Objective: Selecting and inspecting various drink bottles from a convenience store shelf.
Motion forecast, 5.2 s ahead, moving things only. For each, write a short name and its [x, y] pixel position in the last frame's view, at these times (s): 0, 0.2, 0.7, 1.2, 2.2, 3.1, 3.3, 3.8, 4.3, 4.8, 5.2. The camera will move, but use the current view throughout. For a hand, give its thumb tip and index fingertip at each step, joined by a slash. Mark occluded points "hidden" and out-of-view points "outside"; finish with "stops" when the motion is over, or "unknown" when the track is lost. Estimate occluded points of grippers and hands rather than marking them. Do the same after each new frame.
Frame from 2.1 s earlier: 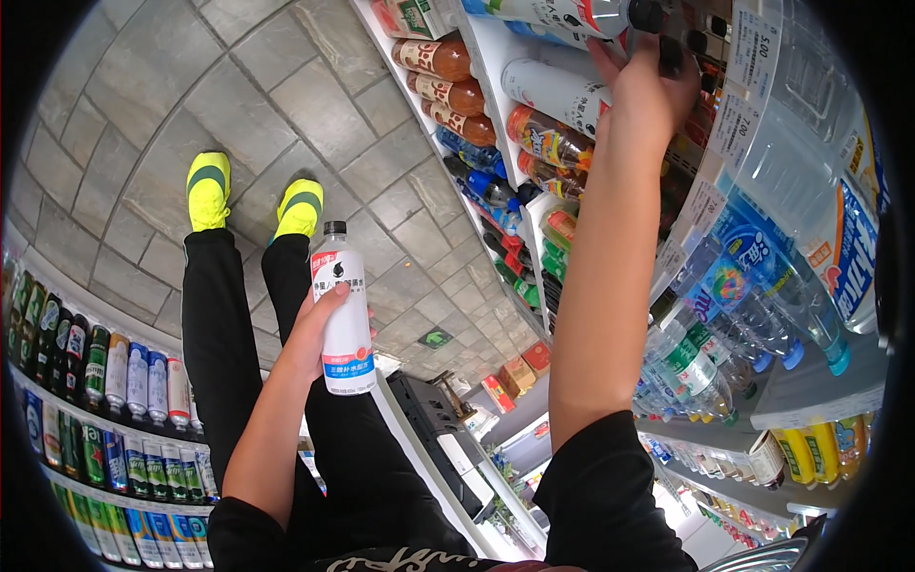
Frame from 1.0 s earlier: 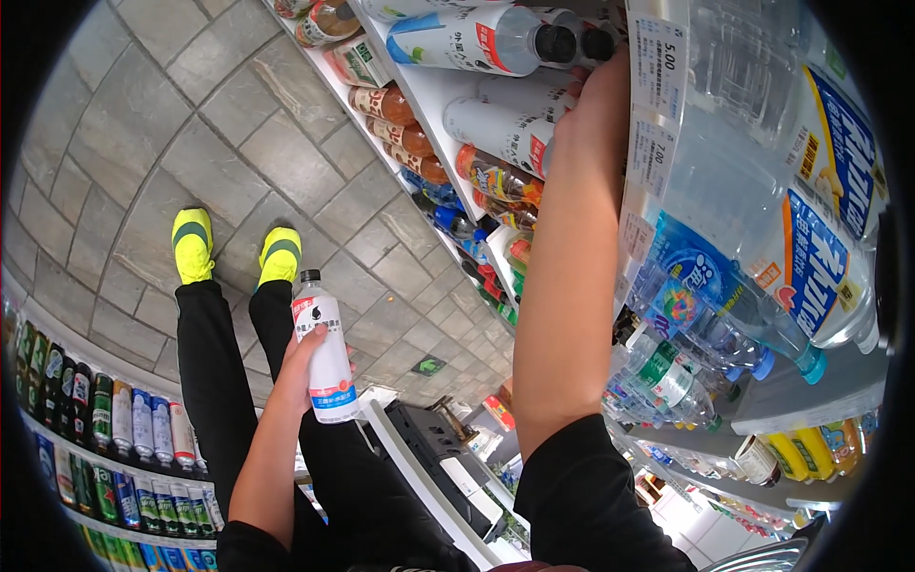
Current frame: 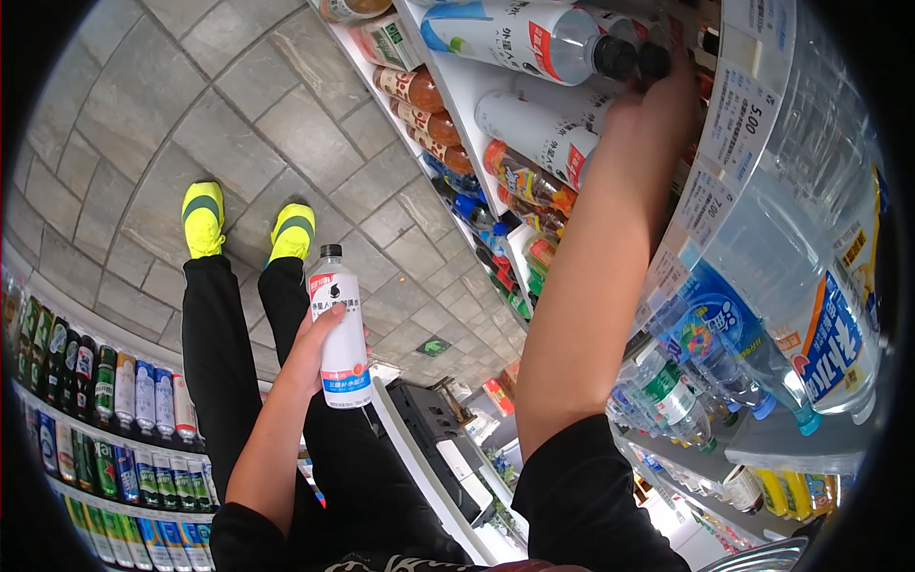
white-label water bottle with pink and blue band: [339, 329] [339, 330] [341, 335] [394, 322] [508, 147] [487, 112] stops
white and blue coconut electrolyte water bottle: [522, 37] [522, 37] [522, 37] [522, 37] [522, 37] [522, 37] [506, 42] [370, 237] [297, 306] [301, 301] [303, 300]
left hand: [336, 303]/[351, 312] [336, 302]/[350, 308] [319, 302]/[345, 298] [318, 317]/[317, 280] [341, 326]/[340, 305] [347, 328]/[349, 312] [349, 328]/[352, 311] [346, 323]/[279, 278] [322, 320]/[284, 285] stops
right hand: [679, 62]/[674, 56] [652, 85]/[666, 83] [342, 271]/[359, 253] [445, 335]/[471, 329] [615, 135]/[611, 156] [587, 70]/[634, 92] [560, 37]/[624, 56] [396, 321]/[438, 302] [430, 242]/[472, 197] [621, 40]/[668, 57] [614, 32]/[650, 43]

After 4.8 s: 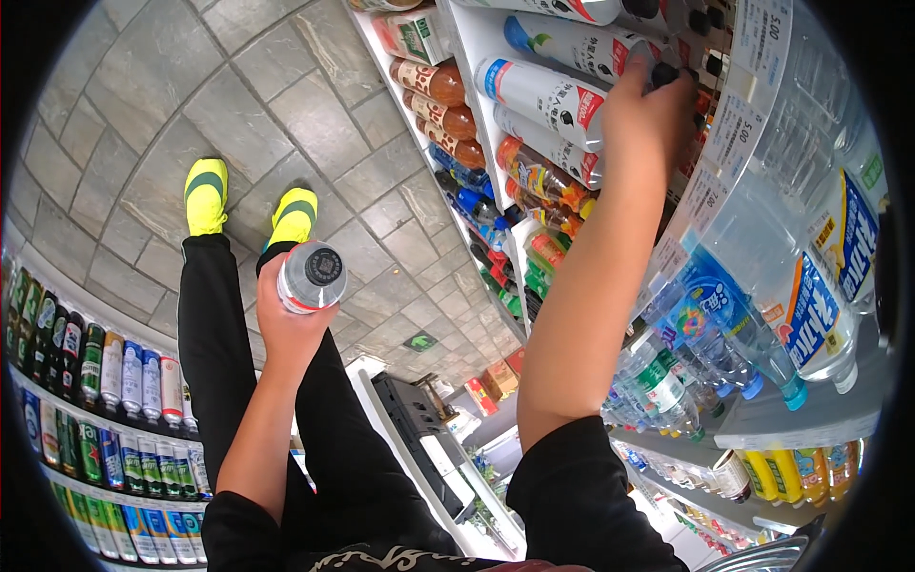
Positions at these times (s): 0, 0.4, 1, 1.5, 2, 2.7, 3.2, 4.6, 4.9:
white and blue coconut electrolyte water bottle: [310, 279] [313, 279] [319, 279] [329, 392] outside outside outside outside outside
white and blue coconut electrolyte water bottle: [583, 49] [571, 48] [532, 77] [439, 391] outside outside outside outside outside
left hand: [332, 297]/[297, 257] [332, 296]/[299, 258] [334, 290]/[304, 254] [354, 433]/[332, 383] outside outside unknown
right hand: [637, 58]/[675, 76] [634, 51]/[662, 63] [585, 124]/[629, 120] [475, 410]/[515, 403] outside outside outside outside outside

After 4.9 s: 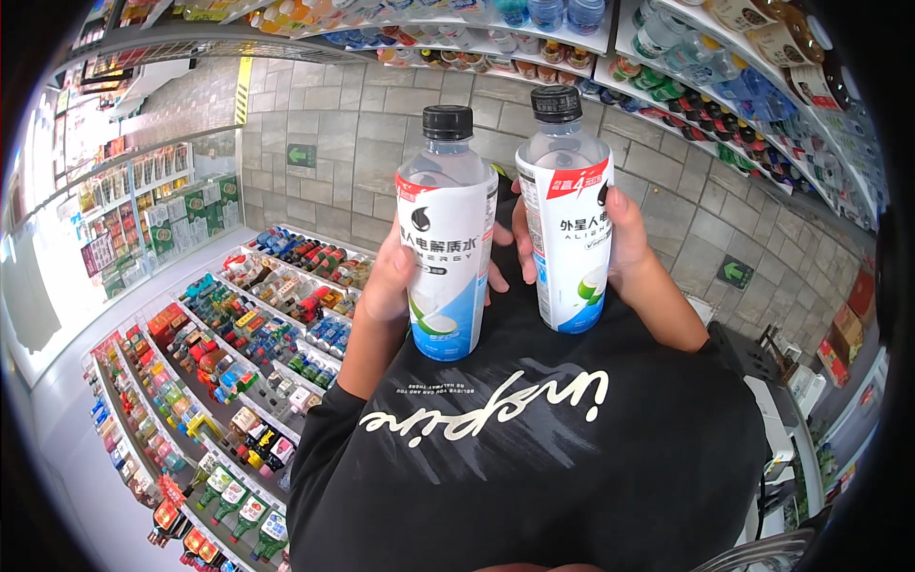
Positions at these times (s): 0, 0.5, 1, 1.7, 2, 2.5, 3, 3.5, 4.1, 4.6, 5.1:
white and blue coconut electrolyte water bottle: [446, 243] [444, 245] [464, 248] [470, 232] [472, 225] [463, 217] [458, 211] [440, 209] [393, 232] [439, 170] [488, 162]
white and blue coconut electrolyte water bottle: [568, 219] [562, 224] [563, 225] [574, 210] [574, 206] [567, 195] [563, 191] [566, 183] [459, 186] [461, 129] [497, 137]
left hand: [397, 237]/[473, 199] [405, 237]/[444, 189] [466, 270]/[430, 186] unknown
right hand: [620, 185]/[508, 193] [621, 193]/[512, 213] [622, 193]/[513, 217] [633, 177]/[522, 204] [631, 169]/[521, 198] [626, 153]/[514, 187] [621, 150]/[513, 183] [618, 115]/[508, 167] [456, 160]/[471, 149] [466, 139]/[481, 107] [489, 101]/[496, 95]

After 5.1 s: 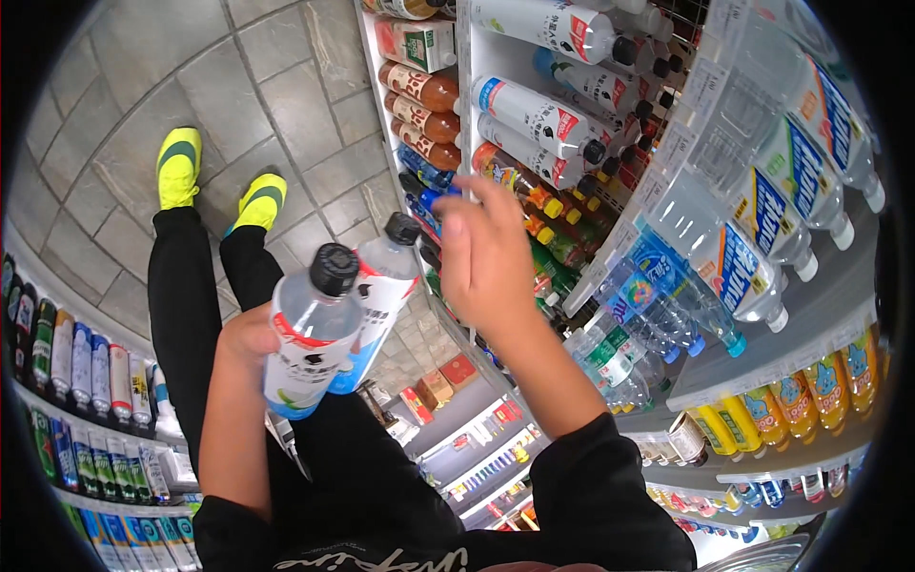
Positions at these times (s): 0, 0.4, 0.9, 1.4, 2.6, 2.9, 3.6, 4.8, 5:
white and blue coconut electrolyte water bottle: [310, 339] [271, 300] [254, 266] [283, 246] [268, 247] [308, 210] [278, 239] [199, 312] [189, 437]
white and blue coconut electrolyte water bottle: [373, 303] [334, 273] [325, 246] [349, 232] [334, 232] [367, 199] [341, 223] [277, 289] [272, 400]
white and light blue Active electrolyte bottle: [589, 82] [589, 82] [589, 82] [589, 82] [603, 77] [592, 71] [560, 71] [437, 286] [454, 402]
left hand: [268, 341]/[348, 283] [217, 295]/[307, 265] [208, 247]/[292, 226] [232, 222]/[314, 217] [653, 105]/[638, 110] [319, 170]/[371, 179] [231, 213]/[309, 207] [136, 291]/[219, 265] [111, 427]/[198, 369]
right hand: [441, 221]/[449, 207] [557, 96]/[583, 81] [648, 97]/[663, 107] [648, 98]/[664, 110] [637, 85]/[657, 100] [615, 77]/[642, 91] [542, 84]/[575, 95] [472, 343]/[511, 335] [491, 455]/[529, 443]

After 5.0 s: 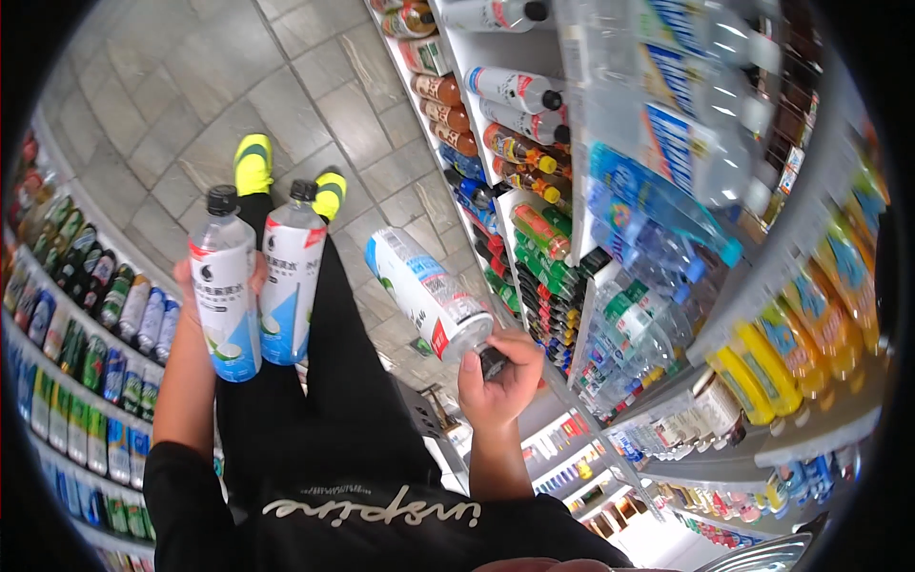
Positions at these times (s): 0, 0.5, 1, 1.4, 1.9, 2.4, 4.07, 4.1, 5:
white and blue coconut electrolyte water bottle: [224, 290] outside hidden hidden hidden hidden hidden hidden hidden
white and blue coconut electrolyte water bottle: [290, 277] outside outside outside hidden hidden hidden hidden hidden
white and light blue Active electrolyte bottle: [429, 297] [566, 545] outside outside outside outside outside outside outside
right hand: [458, 351]/[493, 341] outside/[629, 549] [652, 553]/outside outside outside outside outside outside outside

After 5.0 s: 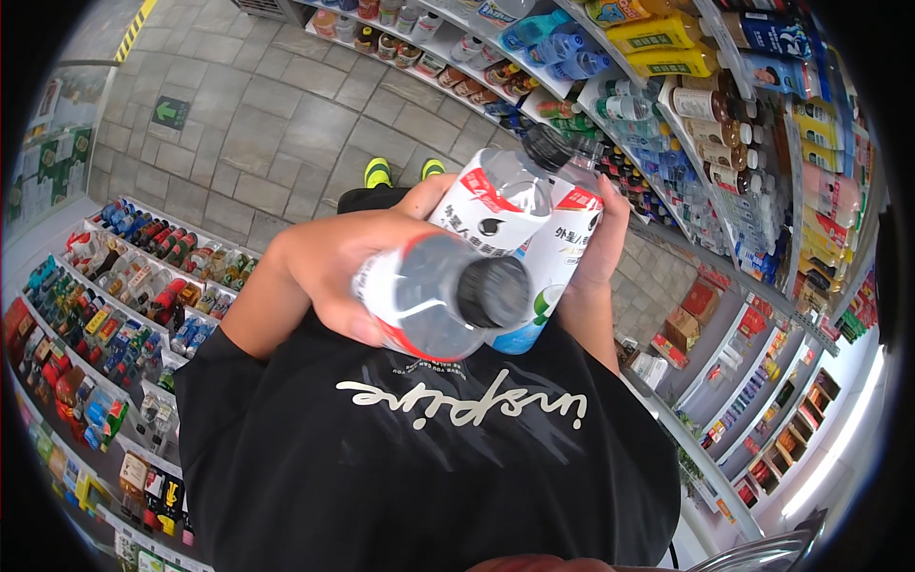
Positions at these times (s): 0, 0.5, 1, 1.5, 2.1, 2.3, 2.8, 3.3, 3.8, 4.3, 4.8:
white and blue coconut electrolyte water bottle: [425, 296] [353, 235] [353, 232] [341, 239] [309, 227] [298, 227] [264, 236] [262, 209] [349, 152] [379, 159] [379, 160]
white and blue coconut electrolyte water bottle: [489, 204] [456, 209] [443, 200] [425, 202] [383, 202] [379, 201] [336, 208] [326, 164] [378, 129] [402, 144] [400, 143]
white and light blue Active electrolyte bottle: [555, 257] [535, 249] [534, 243] [522, 242] [540, 259] [546, 270] [534, 223] [458, 123] [419, 115] [422, 124] [419, 126]
left hand: [358, 353]/[468, 266] [256, 233]/[415, 199] [256, 228]/[415, 191] [265, 240]/[417, 189] [237, 224]/[346, 184] [232, 219]/[329, 179] [208, 246]/[273, 182] [225, 242]/[280, 149] [361, 162]/[370, 119] [367, 170]/[388, 144] [356, 171]/[386, 150]
right hand: [609, 174]/[553, 154] [603, 170]/[528, 154] [608, 168]/[525, 151] [598, 162]/[511, 146] [605, 212]/[553, 173] [613, 220]/[569, 183] [578, 203]/[584, 170] [467, 134]/[494, 108] [416, 122]/[426, 107] [419, 129]/[433, 116] [423, 124]/[438, 113]

